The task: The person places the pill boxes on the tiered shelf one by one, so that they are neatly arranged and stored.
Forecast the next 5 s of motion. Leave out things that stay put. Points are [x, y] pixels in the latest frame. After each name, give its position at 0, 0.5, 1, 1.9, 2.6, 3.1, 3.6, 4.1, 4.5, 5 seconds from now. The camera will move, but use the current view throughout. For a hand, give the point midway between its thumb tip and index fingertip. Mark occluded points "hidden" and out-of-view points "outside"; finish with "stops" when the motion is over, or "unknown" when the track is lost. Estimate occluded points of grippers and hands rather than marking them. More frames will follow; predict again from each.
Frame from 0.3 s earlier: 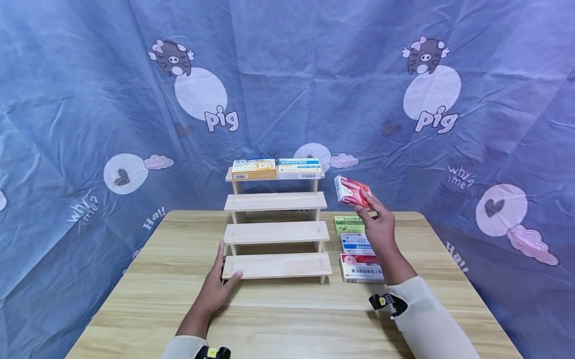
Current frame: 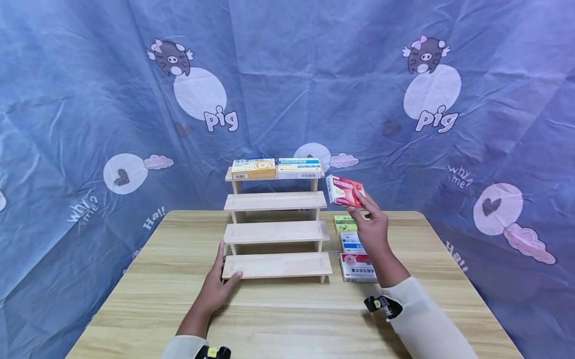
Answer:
red pill box: [345, 192] [329, 197] [309, 202] [282, 201] [271, 198] [260, 201] [254, 197] stops
right hand: [359, 199] [342, 204] [320, 210] [292, 207] [279, 203] [268, 204] [261, 202] [256, 200] stops

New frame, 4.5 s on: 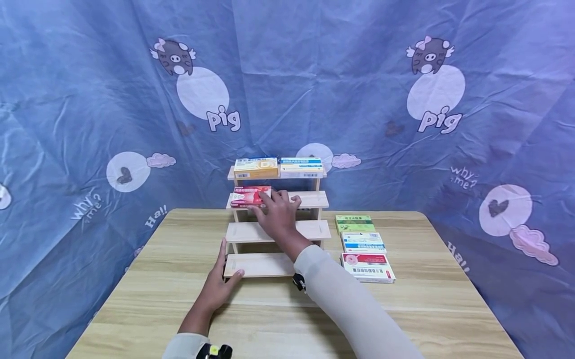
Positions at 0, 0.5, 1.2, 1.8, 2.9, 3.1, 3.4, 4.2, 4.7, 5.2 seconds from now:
right hand: [258, 199] [258, 201] [260, 200] [272, 208] [329, 213] [335, 217] [344, 222] [370, 232] [380, 242] [389, 252]

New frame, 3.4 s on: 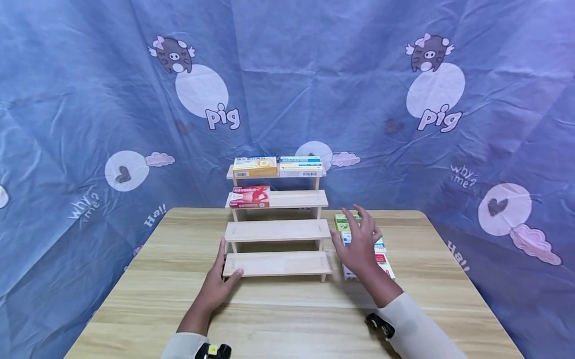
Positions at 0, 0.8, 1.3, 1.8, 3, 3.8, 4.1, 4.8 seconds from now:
white pill box with red stripe: [382, 266] [382, 266] [382, 266] [382, 266] [382, 266] [366, 259] stops
right hand: [343, 221] [369, 231] [379, 241] [388, 251] [392, 260] [387, 267] stops

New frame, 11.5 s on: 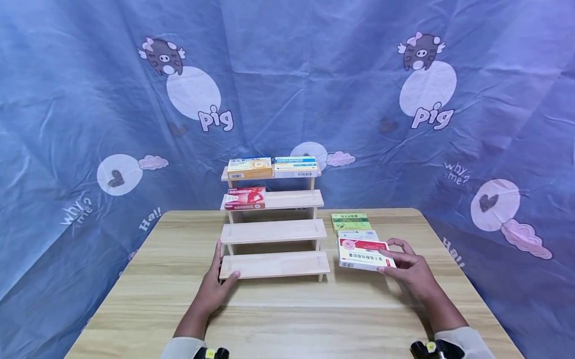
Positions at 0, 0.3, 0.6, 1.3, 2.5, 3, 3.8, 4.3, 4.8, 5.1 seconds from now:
white pill box with red stripe: [367, 254] [367, 252] [366, 249] [357, 241] [346, 222] [331, 213] [308, 203] [302, 199] stops
right hand: [390, 261] [390, 259] [389, 255] [380, 246] [368, 225] [353, 216] [328, 205] [322, 201] stops

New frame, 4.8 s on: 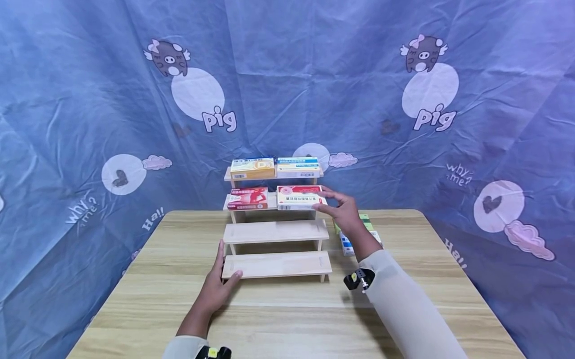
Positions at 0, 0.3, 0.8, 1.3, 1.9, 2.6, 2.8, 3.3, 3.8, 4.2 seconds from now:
right hand: [321, 200] [321, 199] [322, 198] [321, 197] [322, 197] [327, 195] [331, 196] [337, 202] [350, 209] [361, 212]

